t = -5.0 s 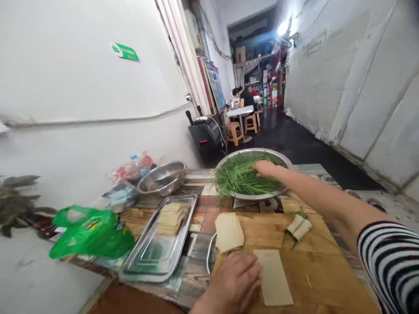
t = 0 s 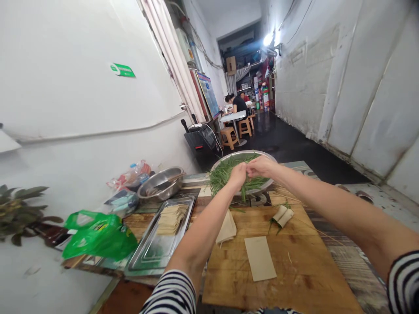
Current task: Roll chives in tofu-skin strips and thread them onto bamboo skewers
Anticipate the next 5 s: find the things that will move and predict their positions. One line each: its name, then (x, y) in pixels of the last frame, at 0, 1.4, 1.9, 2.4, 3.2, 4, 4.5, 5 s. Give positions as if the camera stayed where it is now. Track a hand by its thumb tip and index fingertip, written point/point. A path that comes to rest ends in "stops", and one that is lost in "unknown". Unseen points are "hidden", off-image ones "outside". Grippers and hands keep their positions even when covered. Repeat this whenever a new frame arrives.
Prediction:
tofu-skin strip: (260, 258) (260, 258) (260, 258) (260, 258) (260, 258) (257, 252) (257, 249) (256, 247)
small bunch of green chives: (245, 177) (245, 198) (250, 193) (249, 201) (260, 247) (262, 264) stops
left hand: (248, 163)/(252, 167) (250, 195)/(251, 203) (247, 181)/(254, 187) (246, 187)/(250, 189) (265, 245)/(271, 238) (260, 284)/(260, 270) (261, 276)/(261, 269) (261, 267)/(263, 261)
right hand: (243, 167)/(247, 169) (261, 192)/(262, 194) unknown

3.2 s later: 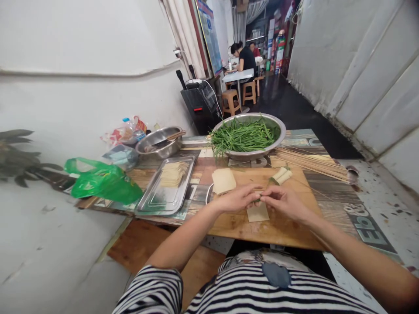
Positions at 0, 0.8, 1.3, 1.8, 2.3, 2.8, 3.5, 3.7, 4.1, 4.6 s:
tofu-skin strip: (257, 211) (255, 202) stops
small bunch of green chives: (259, 198) (258, 211) (257, 210) (259, 210) (258, 209) hidden hidden hidden hidden hidden
left hand: (264, 196)/(270, 192) (254, 225)/(255, 216) (256, 219)/(256, 215) (257, 213)/(259, 209) (257, 212)/(257, 214) (256, 211)/(258, 213) (251, 209)/(254, 212) (248, 211)/(254, 206) (252, 217)/(253, 210) (253, 213)/(251, 215)
right hand: (260, 199)/(262, 201) (263, 224)/(265, 223) (264, 216)/(264, 221) unknown

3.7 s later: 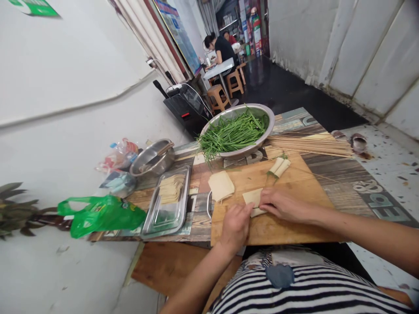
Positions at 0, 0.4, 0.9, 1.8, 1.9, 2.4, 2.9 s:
left hand: (250, 213)/(256, 206) (257, 218)/(256, 210) (257, 214)/(256, 215) (255, 211)/(254, 214) stops
right hand: (259, 206)/(263, 212) (259, 205)/(262, 211) (262, 217)/(260, 216) (257, 210)/(264, 216) (257, 209)/(264, 215) (256, 206)/(267, 215) (256, 205)/(260, 210)

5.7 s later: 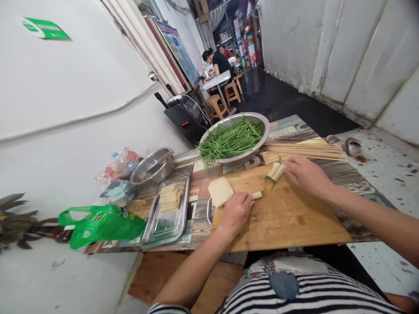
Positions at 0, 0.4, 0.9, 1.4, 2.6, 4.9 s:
tofu-skin strip: (255, 196) (254, 194) (254, 194) (254, 194) (254, 194) (275, 172)
bamboo skewer with tofu-skin chive rolls: (276, 172) (277, 171) (274, 213) (275, 219) (267, 213) (285, 175)
left hand: (252, 202)/(252, 199) (252, 198)/(251, 200) (252, 197)/(250, 199) (252, 196)/(249, 202) (253, 197)/(251, 203) (234, 231)/(240, 228)
right hand: (285, 172)/(282, 171) (290, 172)/(292, 175) (296, 216)/(293, 223) (296, 225)/(290, 225) (284, 218)/(283, 223) (225, 195)/(228, 200)

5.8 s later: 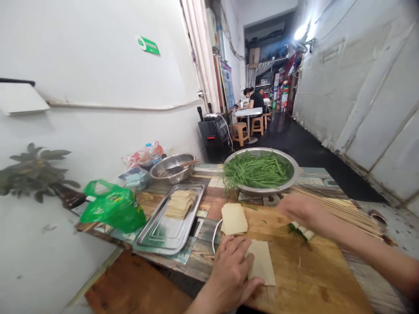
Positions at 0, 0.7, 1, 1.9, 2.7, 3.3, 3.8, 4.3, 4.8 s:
small bunch of green chives: hidden hidden (269, 177) (269, 161) (264, 160) (262, 159) (258, 168) (256, 171) (261, 173)
left hand: (262, 284)/(258, 259) (258, 285)/(269, 247) (252, 272)/(266, 240) (258, 176)/(258, 171) (263, 153)/(269, 156) (260, 156)/(263, 160) (259, 168)/(259, 173) (258, 171)/(256, 176) (265, 175)/(263, 172)
right hand: (278, 200)/(280, 205) (271, 179)/(267, 177) (270, 181)/(268, 180) (271, 167)/(271, 166) (256, 152)/(264, 153) (262, 159)/(266, 158) (273, 170)/(268, 170) (273, 170)/(270, 172) (273, 170)/(272, 172)

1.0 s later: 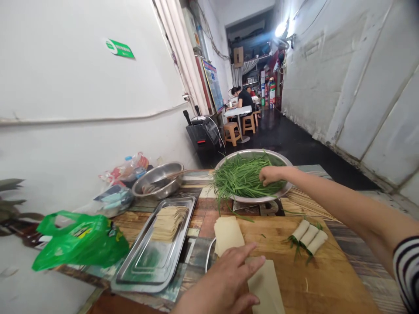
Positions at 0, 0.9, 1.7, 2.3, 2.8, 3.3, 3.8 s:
small bunch of green chives: (264, 181) (262, 165) (256, 165) (254, 163) (252, 173) (250, 177) (255, 178)
left hand: (253, 308)/(266, 263) (251, 184)/(251, 178) (254, 158)/(261, 160) (252, 160)/(256, 165) (253, 173)/(253, 178) (251, 176)/(250, 182) (259, 180)/(257, 177)
right hand: (266, 186)/(264, 184) (264, 171)/(265, 170) (247, 157)/(255, 158) (254, 164)/(258, 162) (267, 174)/(262, 174) (267, 174)/(265, 175) (267, 174)/(266, 176)

